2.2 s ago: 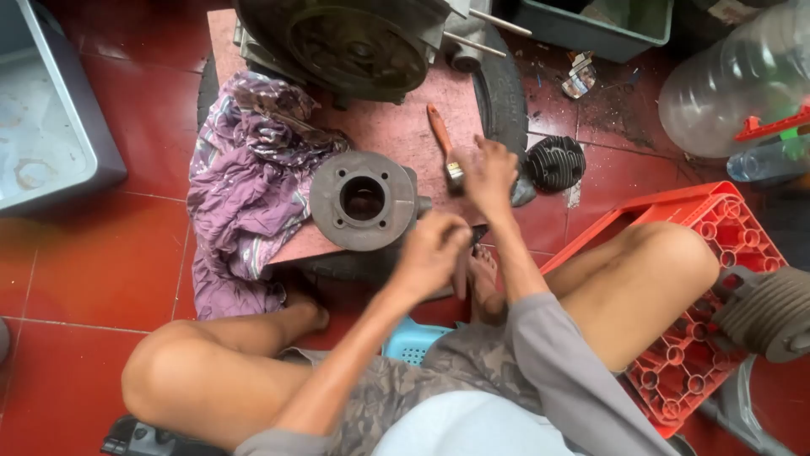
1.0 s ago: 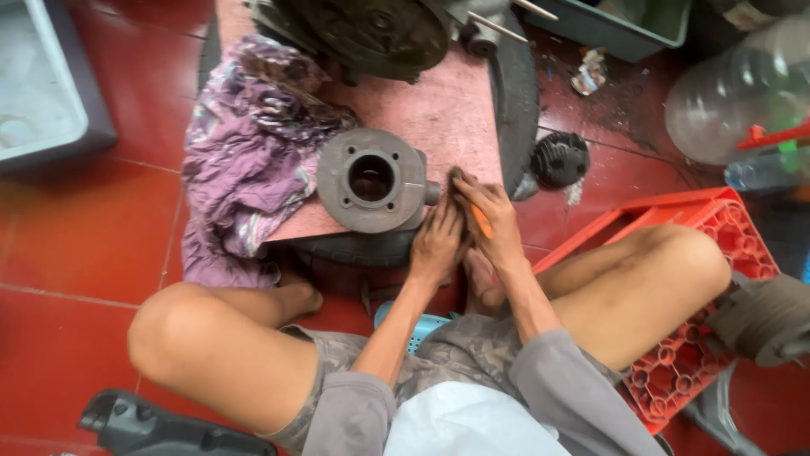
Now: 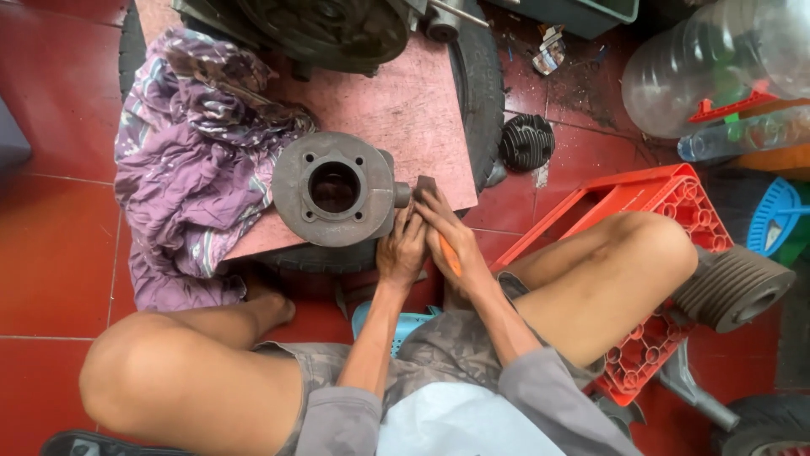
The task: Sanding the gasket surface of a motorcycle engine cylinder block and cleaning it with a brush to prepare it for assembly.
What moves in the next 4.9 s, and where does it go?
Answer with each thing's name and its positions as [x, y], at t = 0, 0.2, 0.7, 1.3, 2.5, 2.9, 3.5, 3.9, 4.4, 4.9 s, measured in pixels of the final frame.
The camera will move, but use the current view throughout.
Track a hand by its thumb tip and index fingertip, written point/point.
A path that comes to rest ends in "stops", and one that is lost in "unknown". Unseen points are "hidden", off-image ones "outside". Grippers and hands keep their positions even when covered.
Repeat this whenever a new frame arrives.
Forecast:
orange-handled paintbrush: [442, 236] [443, 223] [476, 198] [498, 209] [509, 195] [446, 225] [473, 129] [438, 126] stops
folded piece of sandpaper: [424, 191] [425, 195] [427, 205] [420, 195] [431, 190] [424, 196] [432, 191] [441, 186] [482, 133] [431, 164]
left hand: [423, 223]/[426, 217] [422, 221]/[423, 220] [435, 226]/[426, 215] [425, 213]/[420, 201] [432, 224]/[437, 198] [436, 222]/[433, 206] [434, 219]/[436, 206] [435, 203]/[436, 179] [431, 206]/[424, 186] [297, 216]/[254, 183]
right hand: [428, 226]/[414, 204] [431, 212]/[415, 191] [483, 198]/[460, 173] [491, 201]/[479, 178] [504, 170]/[479, 165] [436, 196]/[431, 189] [449, 118]/[465, 129] [517, 164]/[489, 165] [485, 113]/[482, 58] [419, 157]/[420, 144]

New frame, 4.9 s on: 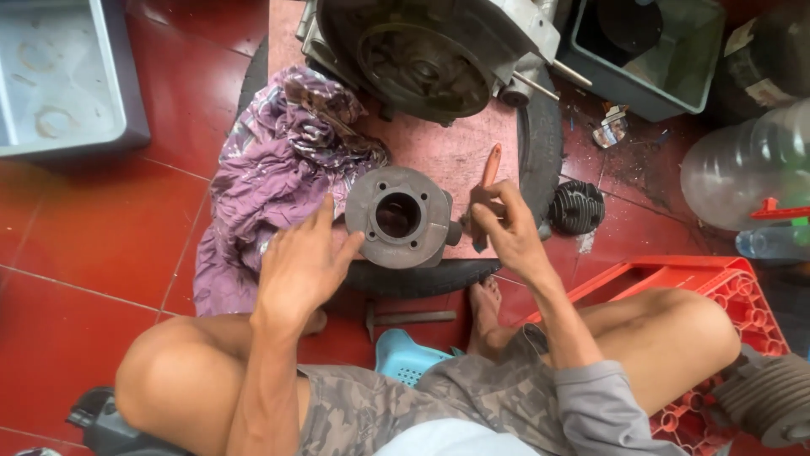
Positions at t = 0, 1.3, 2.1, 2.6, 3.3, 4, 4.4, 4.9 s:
folded piece of sandpaper: [481, 215] [441, 199] [441, 227] [444, 199] hidden hidden [447, 228] [475, 223]
left hand: [355, 238]/[323, 202] [418, 282]/[363, 178] [418, 278]/[360, 171] [410, 275]/[358, 175] [406, 275]/[356, 173] [405, 272]/[352, 171] [402, 274]/[350, 173] [459, 236]/[451, 226]
right hand: [471, 207]/[474, 196] [433, 210]/[426, 198] [433, 243]/[429, 228] [431, 212]/[427, 208] [433, 247]/[436, 258] [422, 258]/[420, 260] [436, 239]/[434, 227] [532, 177]/[471, 168]

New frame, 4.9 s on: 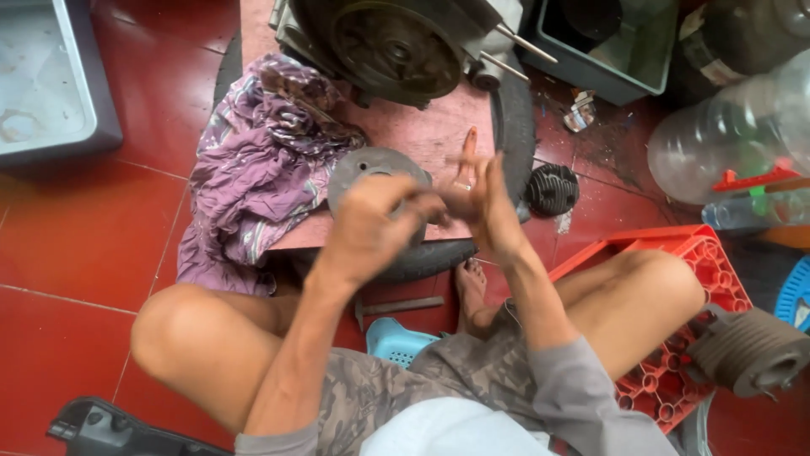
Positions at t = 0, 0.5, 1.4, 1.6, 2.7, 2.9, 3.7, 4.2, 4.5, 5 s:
orange-handled paintbrush: [467, 160] [522, 161] [518, 155] [476, 180] [459, 206] [554, 126] [352, 234] [280, 204] [262, 196] [280, 209]
folded piece of sandpaper: [456, 203] [347, 217] [378, 174] [405, 171] [411, 175] [446, 204] [442, 172] stops
purple patterned cloth: [257, 167] [257, 167] [257, 167] [257, 167] [257, 167] [257, 167] [240, 184] [257, 171] [248, 169] [261, 174]
left hand: [441, 207]/[433, 197] [328, 143]/[342, 160] [373, 166]/[374, 147] [395, 177]/[403, 157] [402, 174]/[412, 154] [444, 213]/[460, 195] [288, 223]/[276, 227] [215, 195]/[234, 183] [220, 194]/[240, 186] [233, 190]/[250, 182]
right hand: [505, 152]/[448, 153] [479, 167]/[502, 161] [453, 151]/[468, 145] [429, 142]/[429, 148] [440, 177]/[443, 165] [544, 120]/[539, 117] [328, 252]/[327, 248] [255, 200]/[253, 197] [261, 213]/[261, 201] [270, 224]/[283, 218]

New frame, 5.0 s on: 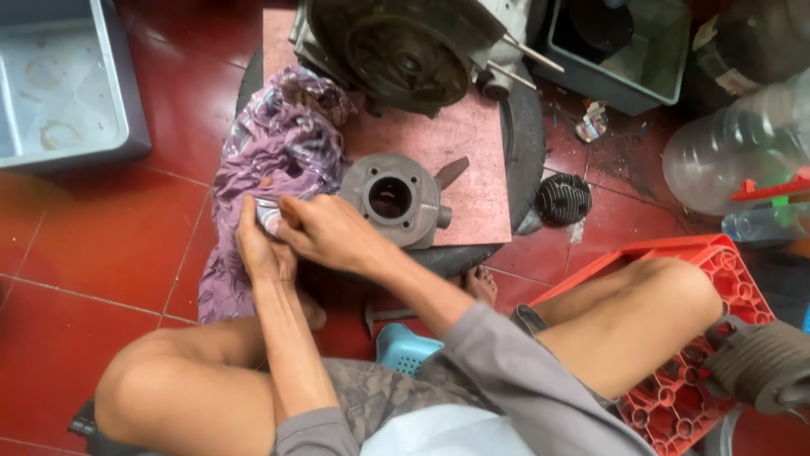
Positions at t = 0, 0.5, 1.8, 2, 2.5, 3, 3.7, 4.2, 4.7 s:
orange-handled paintbrush: [289, 205] [516, 229] [490, 263] [464, 273] [435, 294] [454, 260] [413, 313] [516, 172] [490, 146]
left hand: [245, 187]/[262, 179] [324, 181]/[286, 159] [374, 180]/[346, 175] [375, 181]/[349, 176] [371, 180]/[346, 180] [367, 186]/[342, 185] [352, 185]/[333, 183] [315, 200]/[282, 188] [317, 206]/[286, 193]
right hand: [279, 220]/[291, 214] [502, 209]/[497, 220] [468, 255]/[467, 250] [452, 259]/[449, 258] [423, 279]/[438, 278] [443, 260]/[444, 258] [407, 285]/[398, 288] [501, 160]/[496, 175] [446, 188]/[436, 168]

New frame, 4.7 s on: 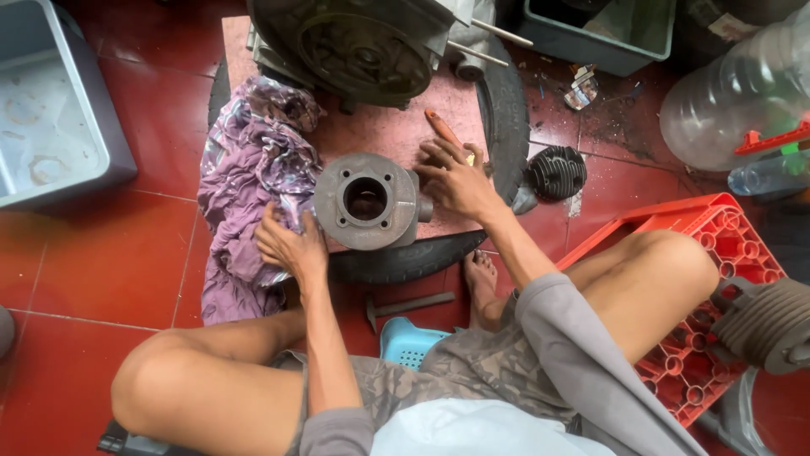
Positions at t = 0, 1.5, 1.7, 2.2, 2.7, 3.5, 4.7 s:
folded piece of sandpaper: hidden [451, 215] [449, 220] [432, 217] [433, 244] [434, 219] [432, 206]
left hand: [308, 217]/[276, 208] [398, 254]/[385, 200] [389, 249]/[379, 211] [415, 244]/[393, 211] [403, 262]/[395, 209] stops
right hand: [434, 185]/[421, 167] [452, 229]/[442, 212] [446, 234]/[438, 220] [427, 221]/[436, 211] [428, 242]/[443, 226] [435, 220]/[443, 212] [429, 210]/[444, 200]

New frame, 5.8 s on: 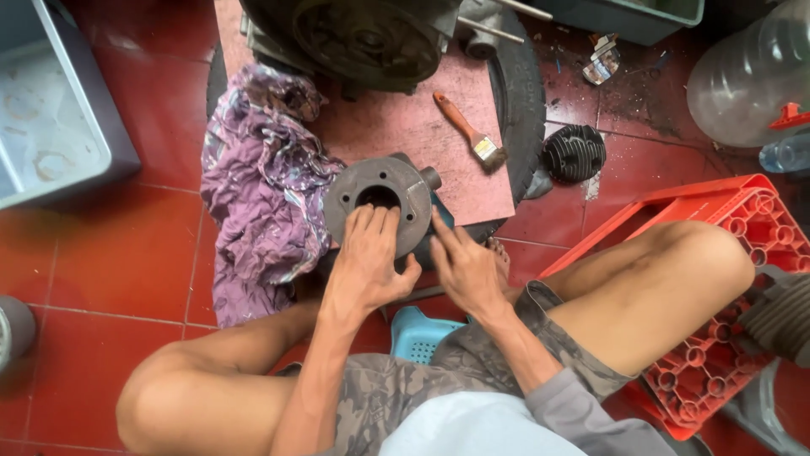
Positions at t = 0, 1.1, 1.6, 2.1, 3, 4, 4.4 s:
folded piece of sandpaper: [442, 212] [438, 208] [440, 188] [435, 215] [435, 223] [443, 204] [438, 227]
left hand: [409, 261]/[398, 210] [407, 262]/[399, 207] [412, 259]/[400, 208] [415, 246]/[398, 212] stops
right hand: [435, 240]/[429, 213] [446, 252]/[433, 211] [448, 240]/[432, 201] [426, 263]/[428, 223] [427, 257]/[429, 225] [447, 235]/[432, 199] [436, 263]/[429, 224]

